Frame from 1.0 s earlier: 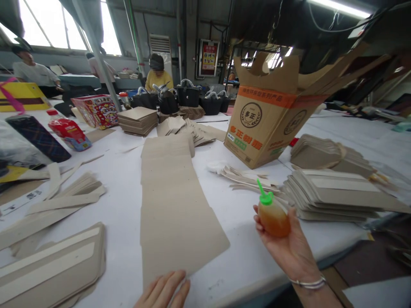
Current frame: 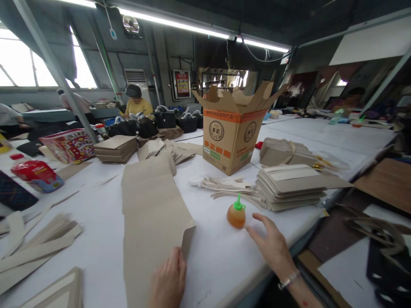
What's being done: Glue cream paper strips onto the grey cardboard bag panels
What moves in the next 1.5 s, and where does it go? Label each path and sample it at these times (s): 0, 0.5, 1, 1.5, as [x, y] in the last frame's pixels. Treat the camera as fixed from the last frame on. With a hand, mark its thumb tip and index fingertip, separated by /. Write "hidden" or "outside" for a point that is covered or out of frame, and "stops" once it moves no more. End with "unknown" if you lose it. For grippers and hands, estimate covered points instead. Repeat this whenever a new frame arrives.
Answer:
grey cardboard bag panel: [157, 261] [170, 267] stops
left hand: [178, 261]/[184, 266] [195, 273]/[198, 267] [184, 240]/[188, 256] [187, 249]/[188, 248]
right hand: [246, 227]/[251, 219] [199, 240]/[200, 243] [186, 277]/[183, 251] [193, 260]/[188, 259]

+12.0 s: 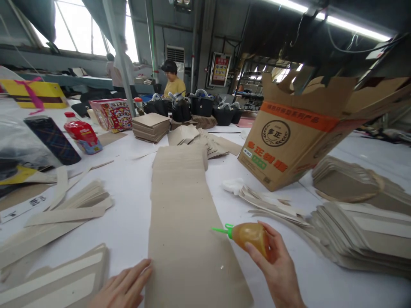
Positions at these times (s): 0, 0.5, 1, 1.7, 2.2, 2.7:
amber glue squeeze bottle with green nozzle: [249, 237] [242, 234] [235, 230] [186, 247] [186, 247] [207, 205]
right hand: [249, 243]/[260, 224] [238, 243]/[249, 220] [239, 227]/[236, 219] [184, 260]/[191, 227] [180, 260]/[193, 228] [208, 204]/[214, 195]

